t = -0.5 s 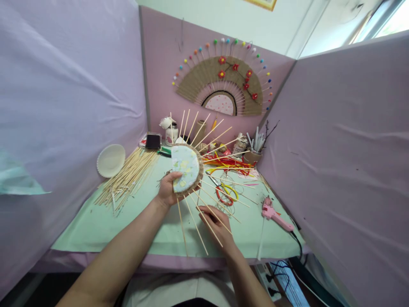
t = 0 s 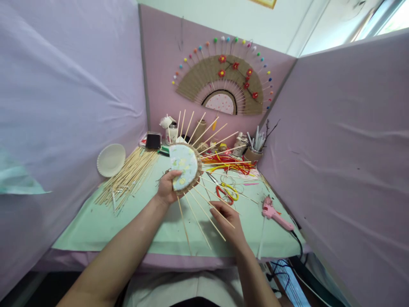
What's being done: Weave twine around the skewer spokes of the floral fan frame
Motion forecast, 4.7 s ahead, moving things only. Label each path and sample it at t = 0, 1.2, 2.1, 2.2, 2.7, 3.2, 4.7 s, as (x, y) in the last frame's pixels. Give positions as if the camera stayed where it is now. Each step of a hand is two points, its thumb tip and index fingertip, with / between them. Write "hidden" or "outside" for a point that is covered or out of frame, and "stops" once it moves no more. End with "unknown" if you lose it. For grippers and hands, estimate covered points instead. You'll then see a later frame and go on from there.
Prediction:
floral fan frame with skewer spokes: (186, 168) (179, 165) (186, 166) (185, 165) (184, 165) (180, 163) (179, 164)
strand of jute twine: (210, 200) (230, 196) (190, 205) (191, 204) (194, 203) (206, 200) (187, 202)
left hand: (182, 172)/(193, 161) (179, 168)/(188, 158) (183, 170)/(194, 164) (183, 170)/(193, 164) (183, 169)/(191, 162) (180, 166)/(185, 158) (186, 166)/(186, 161)
right hand: (212, 208)/(209, 204) (235, 197)/(233, 193) (191, 212)/(186, 213) (194, 211)/(188, 211) (196, 210)/(191, 210) (208, 207)/(206, 205) (189, 210)/(183, 207)

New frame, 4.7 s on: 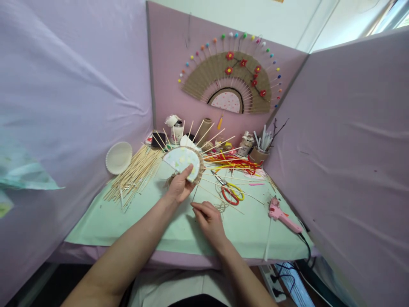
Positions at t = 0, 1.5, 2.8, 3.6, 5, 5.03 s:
strand of jute twine: (193, 200) (230, 194) (214, 208) (215, 206) (239, 198) (239, 198)
left hand: (193, 164)/(192, 159) (190, 163)/(186, 155) (184, 159)/(187, 158) (197, 166)/(198, 164) (202, 175)/(202, 162) (202, 174)/(201, 161)
right hand: (195, 209)/(189, 206) (234, 199)/(232, 201) (189, 217)/(183, 213) (193, 216)/(187, 213) (245, 197)/(242, 198) (245, 197)/(242, 198)

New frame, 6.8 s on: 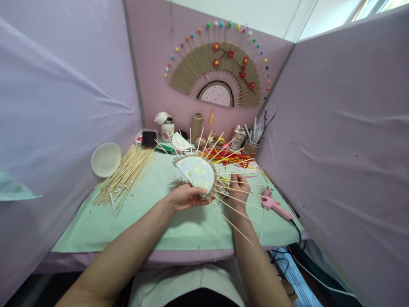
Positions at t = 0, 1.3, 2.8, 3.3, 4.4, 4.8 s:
floral fan frame with skewer spokes: (198, 173) (189, 166) (186, 162) (192, 166) (205, 180) (197, 173)
strand of jute twine: (226, 185) (236, 185) (240, 192) (247, 196) (236, 188) (236, 190)
left hand: (208, 193)/(212, 186) (194, 182)/(201, 176) (191, 176)/(196, 168) (192, 181)/(199, 173) (201, 194)/(214, 183) (196, 184)/(206, 174)
right hand: (232, 173)/(231, 177) (239, 184)/(240, 182) (243, 186)/(244, 182) (253, 184)/(256, 184) (240, 181)/(240, 184) (240, 183)/(240, 185)

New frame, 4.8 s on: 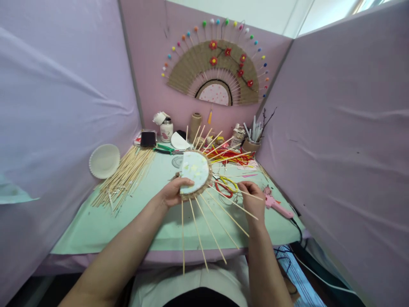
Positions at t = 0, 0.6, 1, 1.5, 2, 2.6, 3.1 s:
floral fan frame with skewer spokes: (196, 173) (191, 170) (199, 177) (206, 184) (205, 183) (199, 176) (202, 179)
strand of jute twine: (235, 189) (249, 201) (239, 191) (236, 185) (239, 186) (247, 201) (257, 206)
left hand: (194, 184)/(204, 173) (191, 180)/(198, 170) (194, 189)/(209, 181) (198, 202)/(215, 187) (198, 206)/(217, 187) (195, 195)/(207, 176) (196, 198)/(210, 179)
right hand: (239, 182)/(239, 184) (256, 185)/(258, 183) (243, 183)/(243, 184) (242, 178)/(241, 181) (245, 179)/(244, 181) (253, 183)/(254, 181) (277, 188)/(281, 186)

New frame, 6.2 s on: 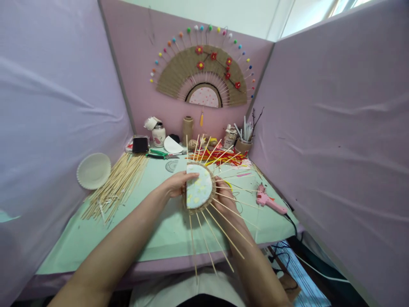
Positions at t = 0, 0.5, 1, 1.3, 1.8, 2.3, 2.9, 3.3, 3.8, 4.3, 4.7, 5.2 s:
floral fan frame with skewer spokes: (199, 187) (196, 202) stops
strand of jute twine: hidden (216, 203) (220, 205) (220, 205) (235, 188) (222, 178) (208, 174) (222, 175) (221, 167) (189, 173) (191, 170) (194, 171)
left hand: (201, 175)/(200, 176) (192, 190)/(202, 189) (189, 192)/(203, 192) (190, 192)/(204, 192) (192, 192)/(204, 194) (192, 193)/(205, 195) (192, 193)/(206, 193) (192, 193)/(206, 195) (192, 194)/(204, 195) (191, 193)/(203, 193) (194, 193)/(204, 195) (200, 192)/(205, 191)

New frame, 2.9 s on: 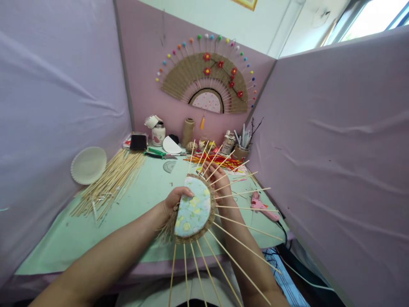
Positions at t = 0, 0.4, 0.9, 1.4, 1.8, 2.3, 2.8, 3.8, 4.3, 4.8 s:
strand of jute twine: (208, 177) (222, 179) (221, 171) (189, 175) (191, 172) (194, 173) (213, 169) (191, 175) (193, 174) (200, 174)
left hand: (191, 195)/(206, 196) (192, 195)/(206, 198) (192, 196)/(205, 198) (191, 194)/(203, 196) (194, 195)/(203, 198) (200, 194)/(204, 194) (201, 196)/(205, 196) (201, 197)/(205, 195) (195, 175)/(209, 183) (199, 179)/(200, 175)
right hand: (208, 165)/(212, 164) (233, 162)/(236, 161) (234, 151)/(236, 148) (189, 162)/(192, 161) (191, 162)/(196, 159) (194, 161)/(198, 158) (220, 151)/(225, 147) (187, 165)/(187, 158) (186, 168)/(186, 161) (200, 158)/(200, 153)

